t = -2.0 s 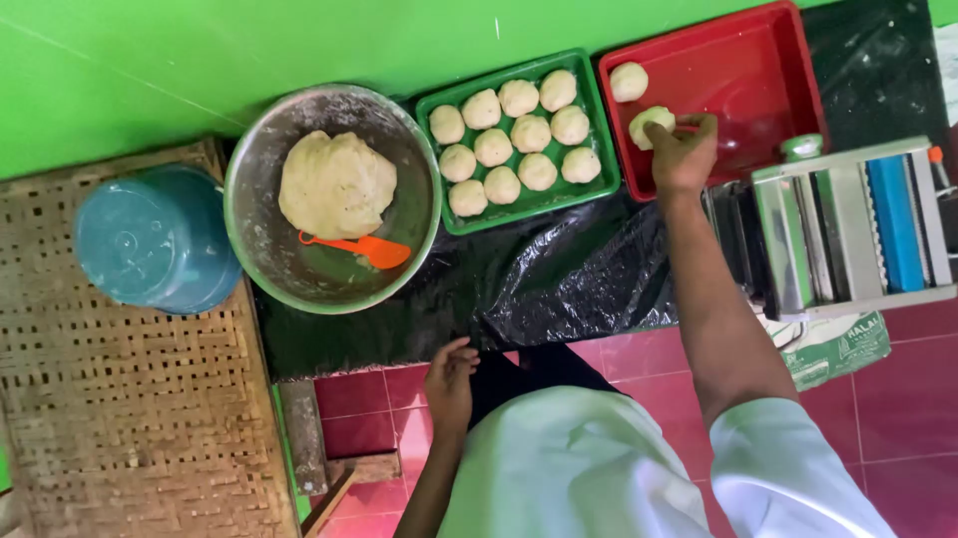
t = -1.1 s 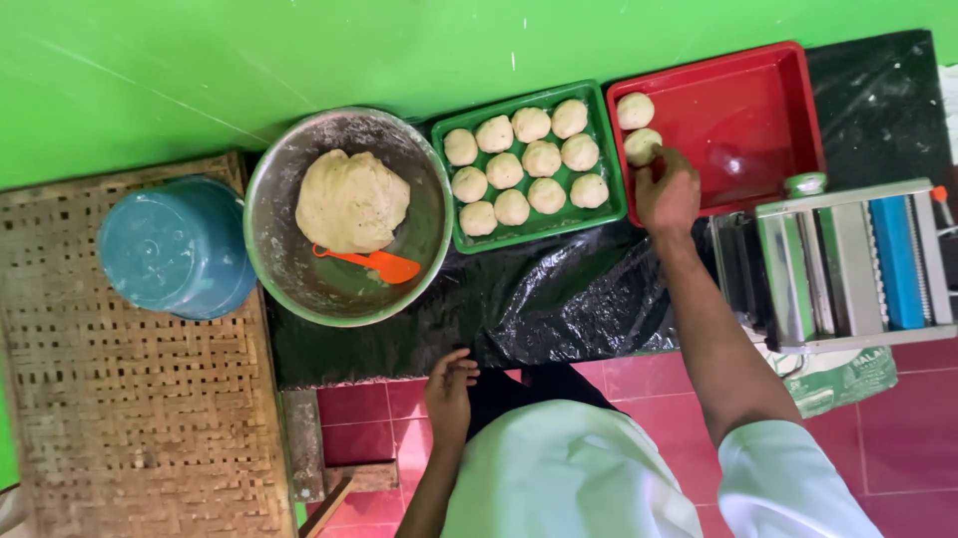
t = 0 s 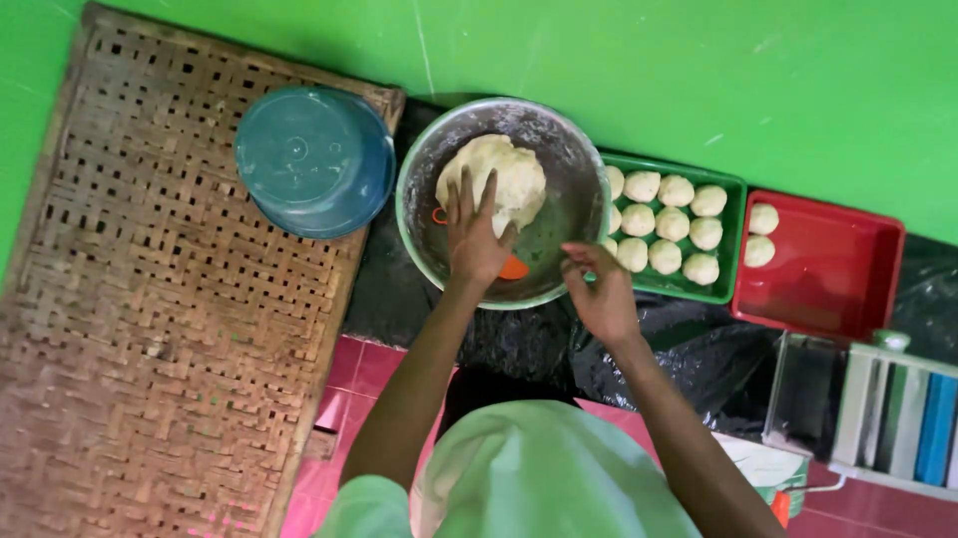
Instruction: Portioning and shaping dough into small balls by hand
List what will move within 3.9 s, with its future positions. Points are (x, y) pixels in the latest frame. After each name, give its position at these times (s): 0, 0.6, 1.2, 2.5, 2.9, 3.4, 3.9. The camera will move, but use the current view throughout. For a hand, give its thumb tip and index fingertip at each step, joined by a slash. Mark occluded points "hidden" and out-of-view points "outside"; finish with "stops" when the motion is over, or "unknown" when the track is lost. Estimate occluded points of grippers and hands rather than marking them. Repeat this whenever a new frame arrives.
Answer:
left hand: (513, 228)/(496, 174) (521, 240)/(511, 154) (523, 234)/(508, 151) stops
right hand: (569, 267)/(563, 247) (517, 202)/(537, 165) (505, 192)/(520, 159) (516, 192)/(531, 162) (523, 194)/(534, 180) (518, 217)/(540, 178) (525, 211)/(548, 191)

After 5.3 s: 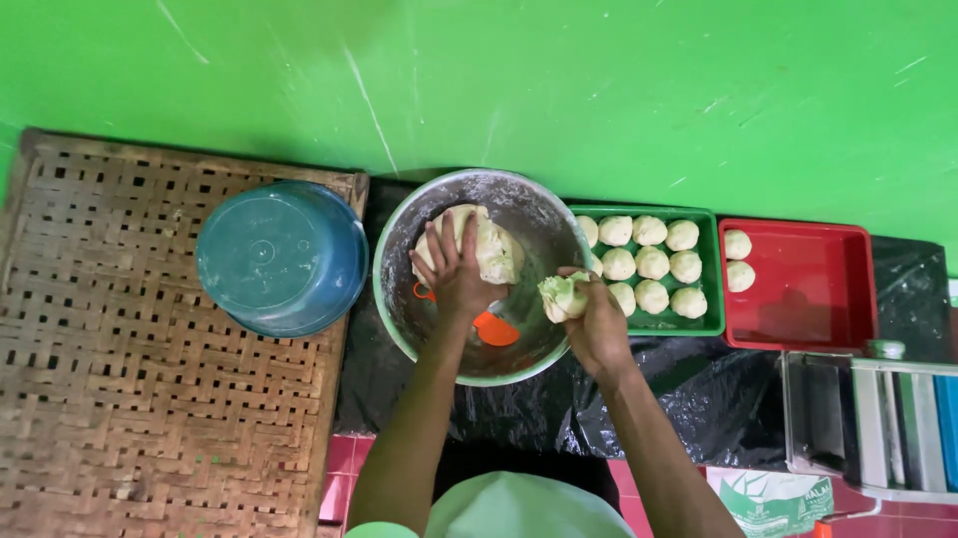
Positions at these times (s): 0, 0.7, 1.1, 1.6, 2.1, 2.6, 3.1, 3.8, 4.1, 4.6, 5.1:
small portion of dough: (563, 297) (510, 311) (492, 305) (495, 315) (493, 314) (477, 307) (456, 279) (447, 262) stops
left hand: (509, 288)/(470, 215) (494, 288)/(501, 288) (506, 296)/(497, 287) (512, 299)/(500, 293) (504, 295)/(498, 293) (495, 294)/(482, 290) (477, 266)/(460, 267) (473, 258)/(460, 261) stops
right hand: (583, 281)/(564, 269) (510, 338)/(517, 295) (504, 332)/(507, 315) (519, 326)/(520, 318) (502, 345)/(502, 315) (502, 328)/(498, 318) (535, 303)/(530, 292) (493, 256)/(498, 245) (496, 254)/(501, 249) (490, 303)/(491, 256) (494, 301)/(494, 262)

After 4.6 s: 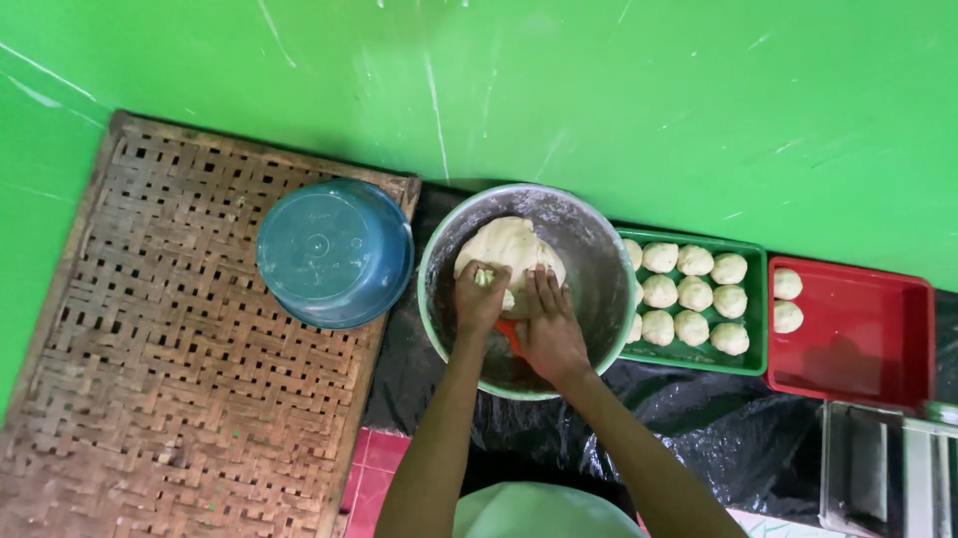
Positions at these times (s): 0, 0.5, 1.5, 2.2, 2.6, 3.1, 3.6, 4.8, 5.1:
small portion of dough: (485, 278) (486, 273) (482, 272) (558, 335) (597, 348) (592, 378) (560, 360) (608, 378) (569, 357)
left hand: (510, 273)/(496, 274) (507, 268)/(497, 269) (500, 258)/(494, 268) (550, 318)/(551, 330) (557, 342)/(557, 338) (603, 351)/(618, 321) (540, 302)/(560, 333) (596, 371)/(622, 337) (521, 312)/(574, 321)
right hand: (522, 320)/(528, 273) (527, 319)/(530, 280) (515, 308)/(524, 266) (575, 317)/(564, 293) (623, 307)/(599, 331) (661, 333)/(606, 310) (642, 367)/(598, 317) (626, 334)/(597, 333) (627, 342)/(585, 315)

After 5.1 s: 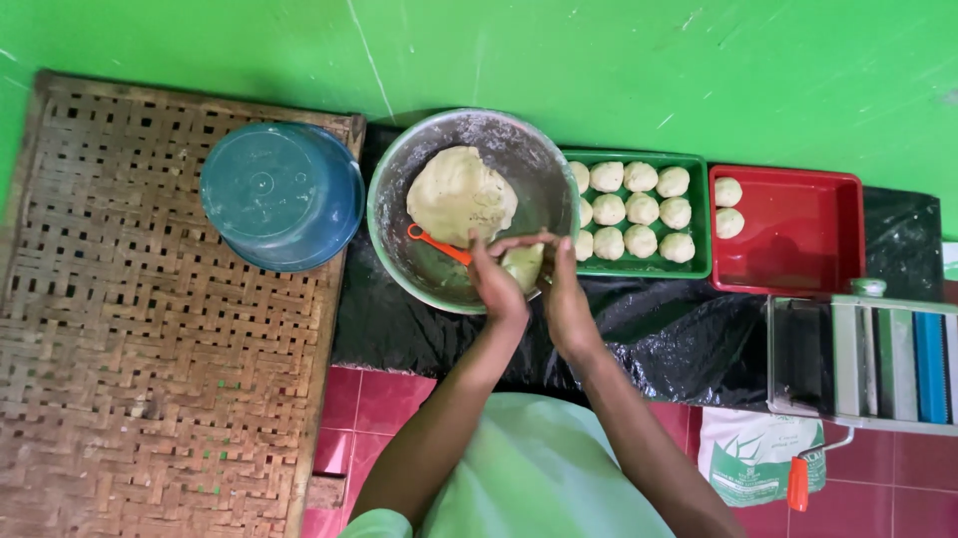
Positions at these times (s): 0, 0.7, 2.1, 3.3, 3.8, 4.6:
small portion of dough: (522, 265) (549, 259) (611, 338) (579, 332) (569, 330) (563, 328)
left hand: (475, 229)/(527, 234) (532, 229)/(549, 223) (575, 283)/(612, 290) (574, 352)/(573, 329) (559, 343)/(564, 329) (556, 340)/(553, 332)
right hand: (568, 234)/(533, 223) (562, 258)/(550, 220) (638, 315)/(615, 304) (582, 331)/(581, 309) (573, 361)/(573, 322) (563, 349)/(561, 321)

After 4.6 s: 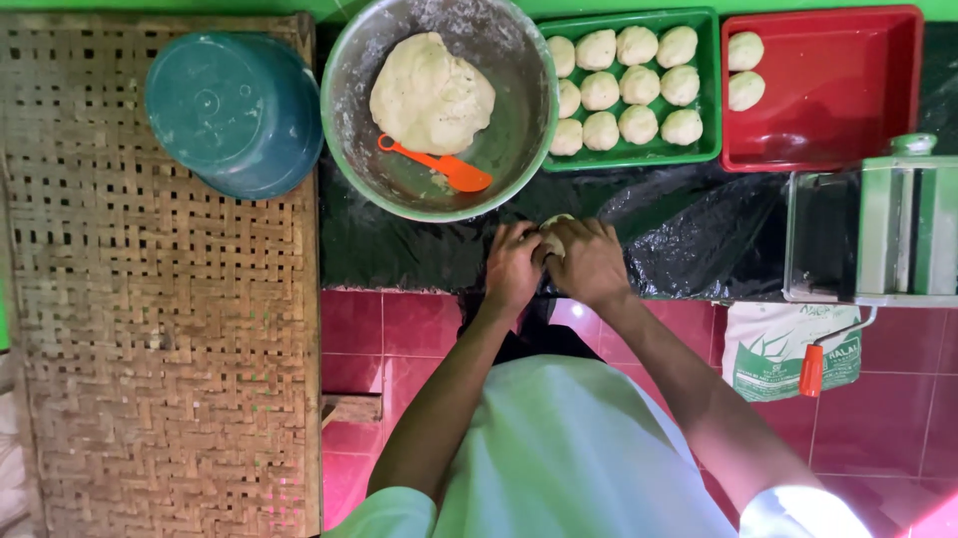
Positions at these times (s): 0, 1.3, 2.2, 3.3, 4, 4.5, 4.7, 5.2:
right hand: (554, 256)/(551, 227) (580, 288)/(570, 250) (577, 263)/(565, 227) (571, 264)/(557, 228) (565, 282)/(563, 236) (563, 285)/(556, 238) (571, 275)/(567, 229) (562, 281)/(562, 233)

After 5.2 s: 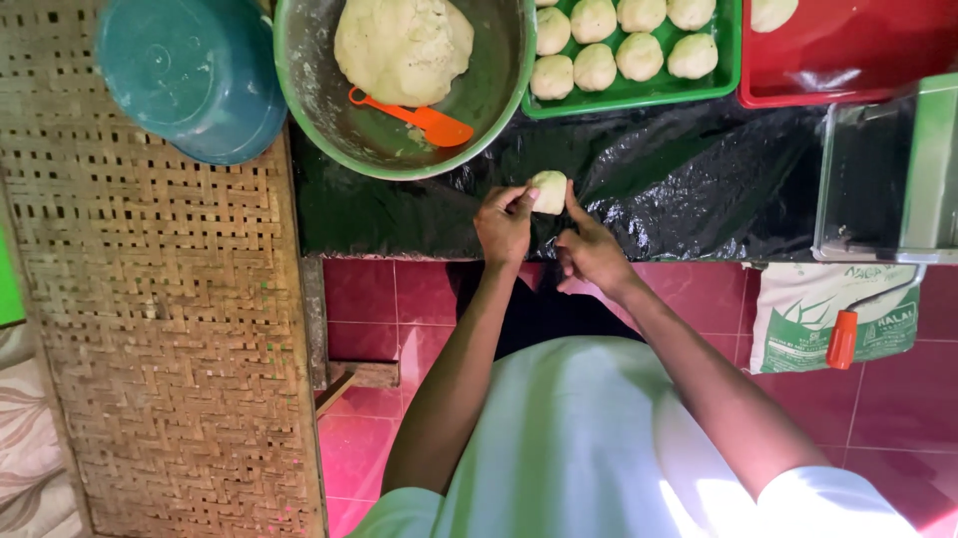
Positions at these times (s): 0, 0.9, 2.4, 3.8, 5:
left hand: (539, 193)/(530, 188) (538, 241)/(538, 206) (565, 210)/(548, 185) (571, 208)/(549, 177) (560, 218)/(541, 201)
right hand: (562, 241)/(563, 186) (553, 243)/(534, 198) (583, 235)/(583, 188) (582, 222)/(570, 197) (583, 200)/(575, 171)

